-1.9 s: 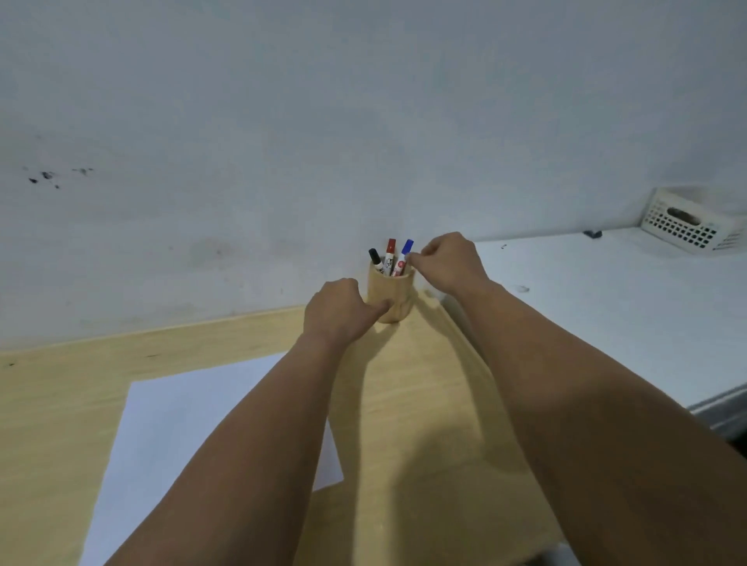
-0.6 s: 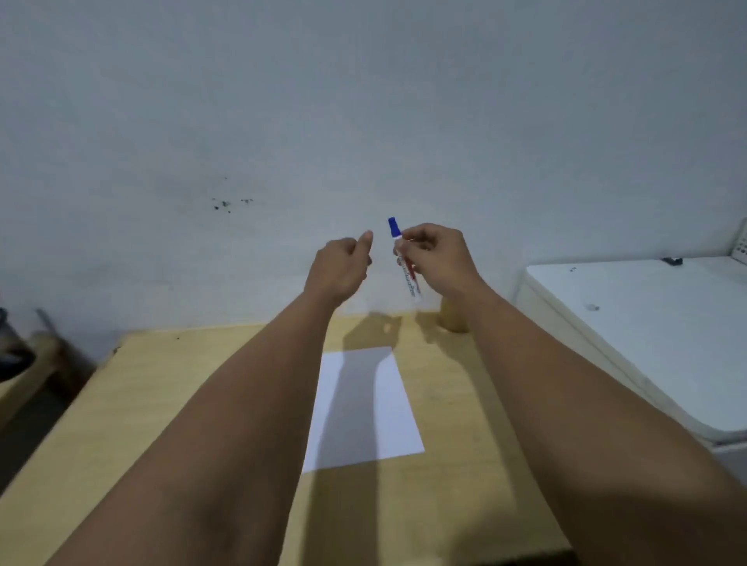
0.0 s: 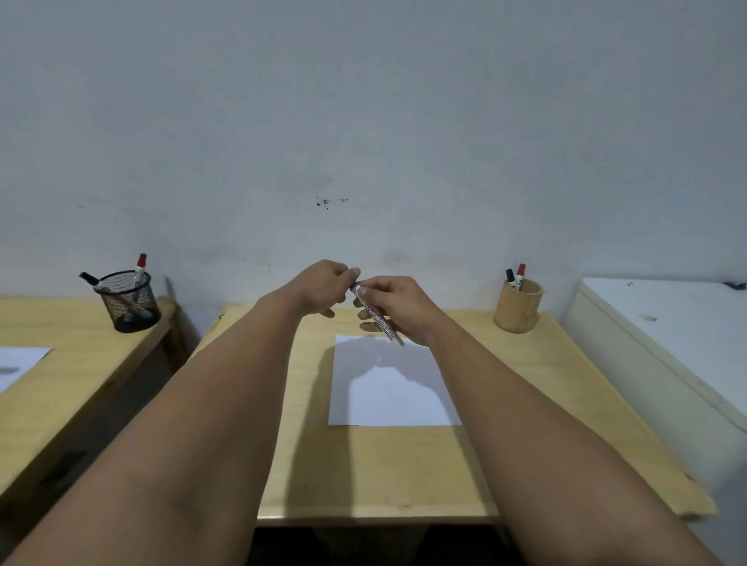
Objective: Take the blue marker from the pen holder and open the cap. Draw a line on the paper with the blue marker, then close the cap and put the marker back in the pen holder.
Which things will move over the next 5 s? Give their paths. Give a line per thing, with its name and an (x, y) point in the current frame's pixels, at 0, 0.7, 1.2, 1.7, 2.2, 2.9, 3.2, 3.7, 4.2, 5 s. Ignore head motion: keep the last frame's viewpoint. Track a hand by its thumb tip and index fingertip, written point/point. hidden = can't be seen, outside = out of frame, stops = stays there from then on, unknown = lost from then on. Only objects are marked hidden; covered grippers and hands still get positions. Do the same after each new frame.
blue marker: (376, 314) (396, 325) (398, 299) (371, 318) (365, 316) (363, 321) (361, 319) (360, 320) (370, 305) (374, 328)
blue marker cap: (353, 286) (324, 313) (306, 331) (299, 333) (299, 333) (299, 333) (299, 333) (299, 333) (316, 344) (334, 316)
left hand: (357, 267)/(355, 291) (319, 312)/(305, 322) (324, 341)/(302, 339) (348, 390)/(324, 336) (341, 410)/(318, 342) (342, 411)/(311, 348) (341, 412)/(311, 348) (341, 412)/(311, 349) (331, 355)/(336, 351) (332, 325)/(338, 312)
right hand: (359, 290)/(353, 293) (396, 308)/(391, 302) (379, 294)/(371, 305) (351, 319)/(350, 328) (345, 322)/(346, 326) (344, 325)/(349, 334) (342, 327)/(346, 336) (341, 328)/(345, 337) (370, 305)/(360, 292) (379, 334)/(368, 325)

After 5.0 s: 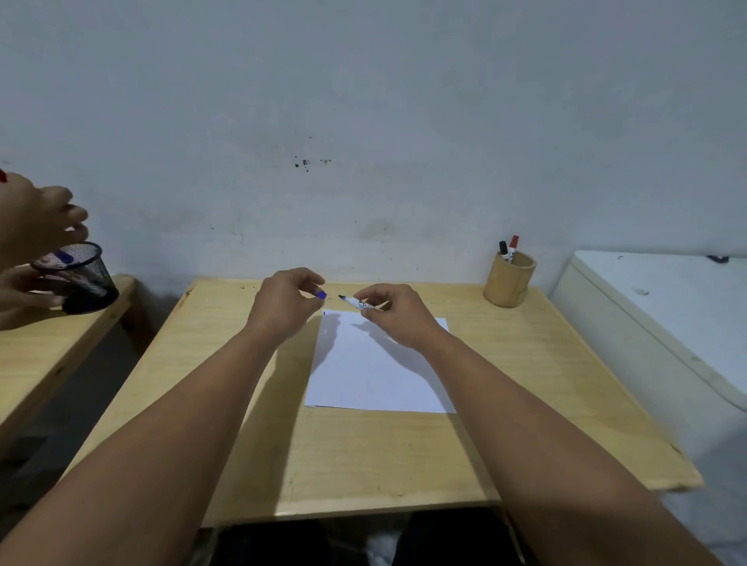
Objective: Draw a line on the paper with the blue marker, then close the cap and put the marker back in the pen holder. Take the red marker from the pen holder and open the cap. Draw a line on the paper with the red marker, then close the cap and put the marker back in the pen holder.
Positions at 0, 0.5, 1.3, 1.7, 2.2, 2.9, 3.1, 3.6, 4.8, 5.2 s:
blue marker: (362, 305) (371, 310) (545, 235) (536, 244) (506, 255) stops
blue marker cap: (320, 294) (353, 303) (558, 198) (547, 219) (504, 242) stops
red marker: (511, 253) (511, 253) (511, 253) (511, 253) (515, 246) (504, 233) (436, 275) (382, 295) (403, 325) (404, 284)
red marker cap: (514, 242) (514, 242) (514, 242) (514, 242) (513, 237) (484, 198) (408, 251) (343, 271) hidden hidden
left hand: (316, 302)/(323, 287) (342, 303)/(340, 300) (489, 244)/(470, 237) (534, 283)/(505, 258) (525, 282)/(504, 257) (454, 208)/(438, 234) (408, 228)/(396, 257) (345, 248)/(342, 281) (307, 315)/(283, 316) (327, 348)/(309, 335)
right hand: (367, 311)/(356, 302) (375, 316)/(363, 310) (543, 223)/(547, 215) (532, 238)/(540, 234) (512, 245)/(509, 248) (488, 207)/(477, 200) (415, 262)/(416, 252) (354, 276)/(359, 281) (374, 345)/(408, 332) (409, 288)/(401, 286)

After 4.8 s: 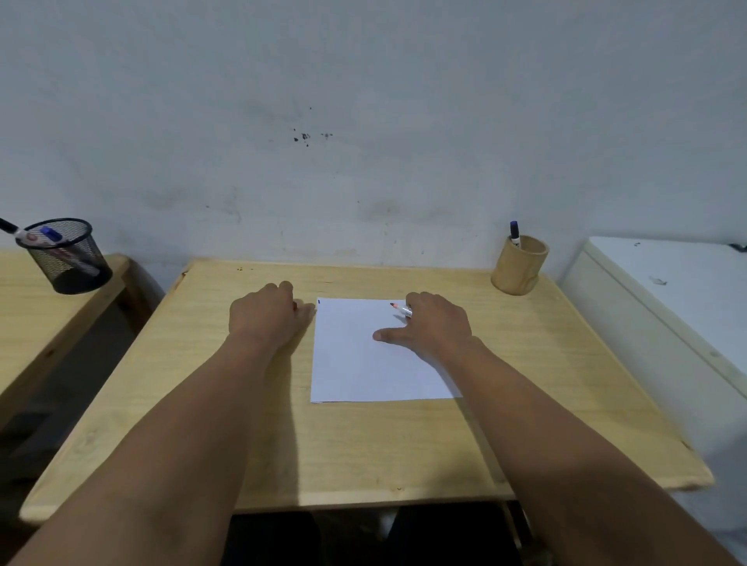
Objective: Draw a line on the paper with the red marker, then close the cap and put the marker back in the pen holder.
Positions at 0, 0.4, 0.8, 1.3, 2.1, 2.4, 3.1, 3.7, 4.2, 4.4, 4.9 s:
red marker: (406, 312) (407, 269) (373, 267) (348, 272) (348, 282) (346, 283) (345, 283) (357, 265) (370, 263) (382, 267) (390, 265)
red marker cap: hidden hidden (292, 309) (292, 309) (292, 309) (292, 309) (292, 309) (292, 309) (313, 285) (323, 275) (349, 247)
left hand: (306, 299)/(281, 299) (325, 335)/(307, 320) (325, 369)/(305, 350) (326, 381)/(303, 327) (325, 401)/(294, 320) (325, 399)/(294, 320) (326, 399)/(293, 321) (320, 350)/(294, 314) (295, 305)/(301, 302) (306, 291)/(315, 285) (345, 246)/(343, 244)
right hand: (375, 331)/(411, 318) (412, 273)/(405, 271) (381, 278)/(368, 255) (321, 263)/(324, 281) (333, 285)/(335, 297) (332, 287)/(335, 299) (331, 289)/(339, 303) (328, 249)/(339, 272) (357, 274)/(348, 257) (367, 277)/(362, 256) (390, 268)/(386, 259)

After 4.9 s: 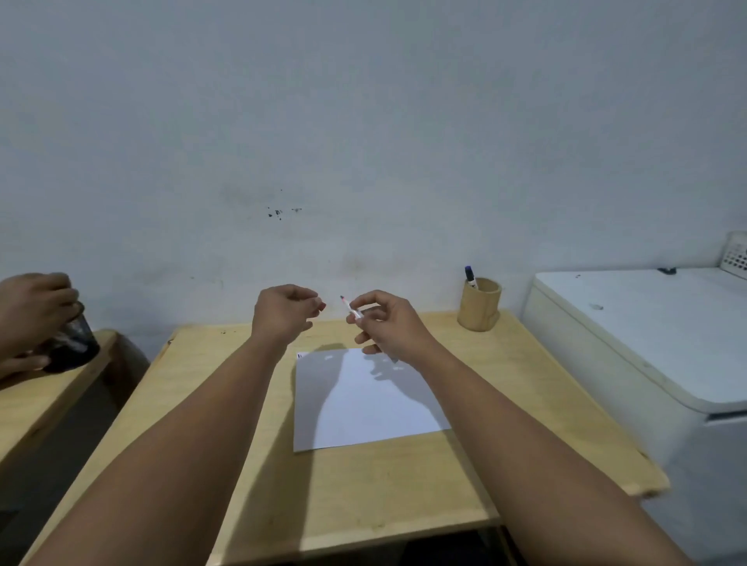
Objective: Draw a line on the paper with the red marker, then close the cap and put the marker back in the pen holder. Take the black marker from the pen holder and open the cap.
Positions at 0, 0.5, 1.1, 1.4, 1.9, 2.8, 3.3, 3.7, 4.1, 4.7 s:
red marker: (356, 315) (374, 317) (459, 287) (504, 263) (490, 264) (486, 275) (484, 280) stops
red marker cap: (320, 302) (351, 298) (445, 270) (507, 233) (492, 238) (487, 257) (484, 268) stops
black marker: (473, 284) (473, 284) (473, 284) (473, 284) (473, 284) (481, 271) (430, 294) (343, 330) (349, 343) (363, 322)
black marker cap: (469, 275) (469, 275) (469, 275) (469, 275) (469, 275) (486, 248) (411, 269) (310, 321) (305, 338) hidden
left hand: (317, 302)/(315, 300) (345, 292)/(347, 292) (431, 273)/(426, 267) (485, 297)/(450, 275) (494, 307)/(478, 287) (481, 305)/(456, 279) (398, 259)/(381, 291) (312, 297)/(318, 326) (314, 312)/(313, 341) (271, 335)/(261, 356)
right hand: (357, 318)/(353, 310) (378, 325)/(371, 312) (452, 288)/(452, 281) (507, 246)/(504, 238) (492, 252)/(494, 244) (478, 253)/(483, 259) (415, 291)/(405, 279) (327, 330)/(321, 333) (326, 337)/(328, 344) (354, 315)/(344, 310)

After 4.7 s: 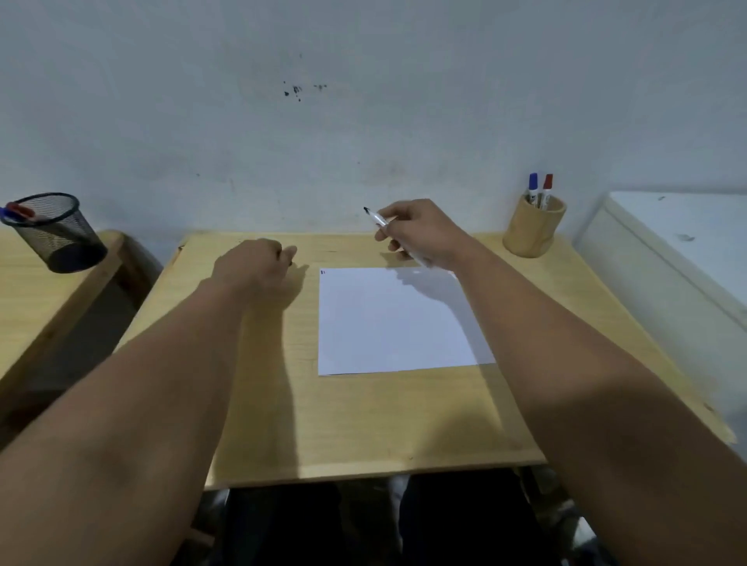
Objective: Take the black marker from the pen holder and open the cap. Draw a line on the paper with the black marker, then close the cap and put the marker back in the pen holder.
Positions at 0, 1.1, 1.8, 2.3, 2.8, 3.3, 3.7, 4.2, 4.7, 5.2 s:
black marker: (398, 238) (400, 223) (361, 251) (353, 254) (350, 254) (358, 242) (337, 220) (321, 216) (337, 218) (383, 231)
black marker cap: hidden (279, 271) (213, 236) (213, 236) (213, 236) (213, 236) (213, 236) (245, 220) (265, 210) (345, 229)
left hand: (291, 247)/(280, 269) (311, 286)/(293, 278) (334, 371)/(306, 289) (333, 370)/(305, 289) (334, 371)/(306, 288) (333, 371)/(305, 290) (316, 292)/(302, 294) (257, 234)/(248, 225) (279, 234)/(279, 228) (332, 226)/(335, 221)
right hand: (388, 230)/(376, 223) (379, 212)/(367, 222) (339, 248)/(344, 261) (334, 259)/(338, 272) (332, 259)/(335, 273) (323, 230)/(341, 254) (356, 212)/(337, 196) (324, 224)/(316, 213) (344, 226)/(337, 216) (394, 238)/(381, 229)

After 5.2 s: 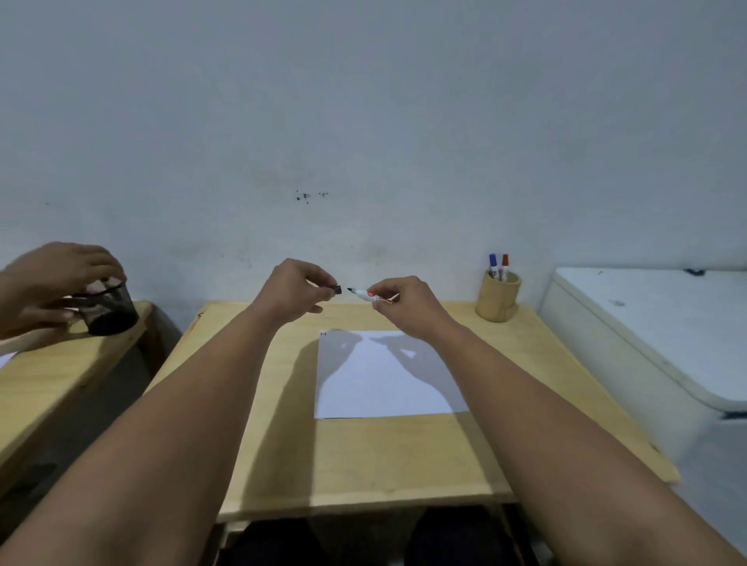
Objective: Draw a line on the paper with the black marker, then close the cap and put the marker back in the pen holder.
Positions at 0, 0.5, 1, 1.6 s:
black marker: (369, 298) (383, 299) (379, 309) (530, 227)
black marker cap: (336, 289) (374, 300) (379, 312) (559, 188)
left hand: (329, 294)/(331, 290) (352, 293)/(359, 290) (353, 301)/(358, 300) (492, 292)/(468, 263)
right hand: (378, 303)/(368, 297) (390, 304)/(379, 299) (381, 314)/(377, 310) (530, 223)/(534, 217)

